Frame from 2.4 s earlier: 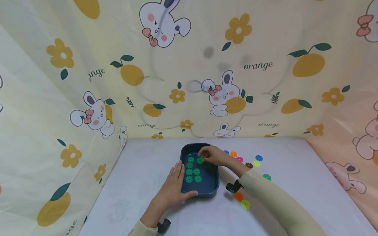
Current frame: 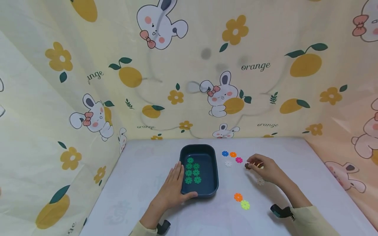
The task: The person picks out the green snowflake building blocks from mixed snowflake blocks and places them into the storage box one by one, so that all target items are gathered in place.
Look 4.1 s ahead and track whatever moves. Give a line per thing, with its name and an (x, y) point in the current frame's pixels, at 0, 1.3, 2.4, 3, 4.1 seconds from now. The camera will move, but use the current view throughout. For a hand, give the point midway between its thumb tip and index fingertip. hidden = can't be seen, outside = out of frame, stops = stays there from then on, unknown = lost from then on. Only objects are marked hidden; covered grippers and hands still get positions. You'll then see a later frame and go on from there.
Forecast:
green snowflake block: hidden (258, 169) (211, 158) (199, 158) (197, 159)
right hand: (251, 165) (262, 169) (216, 157) (203, 157) (200, 158)

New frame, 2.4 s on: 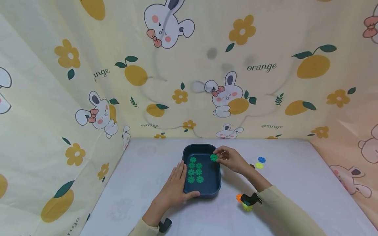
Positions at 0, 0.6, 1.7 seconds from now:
green snowflake block: (214, 158) (202, 157) (200, 159)
right hand: (219, 157) (206, 156) (203, 157)

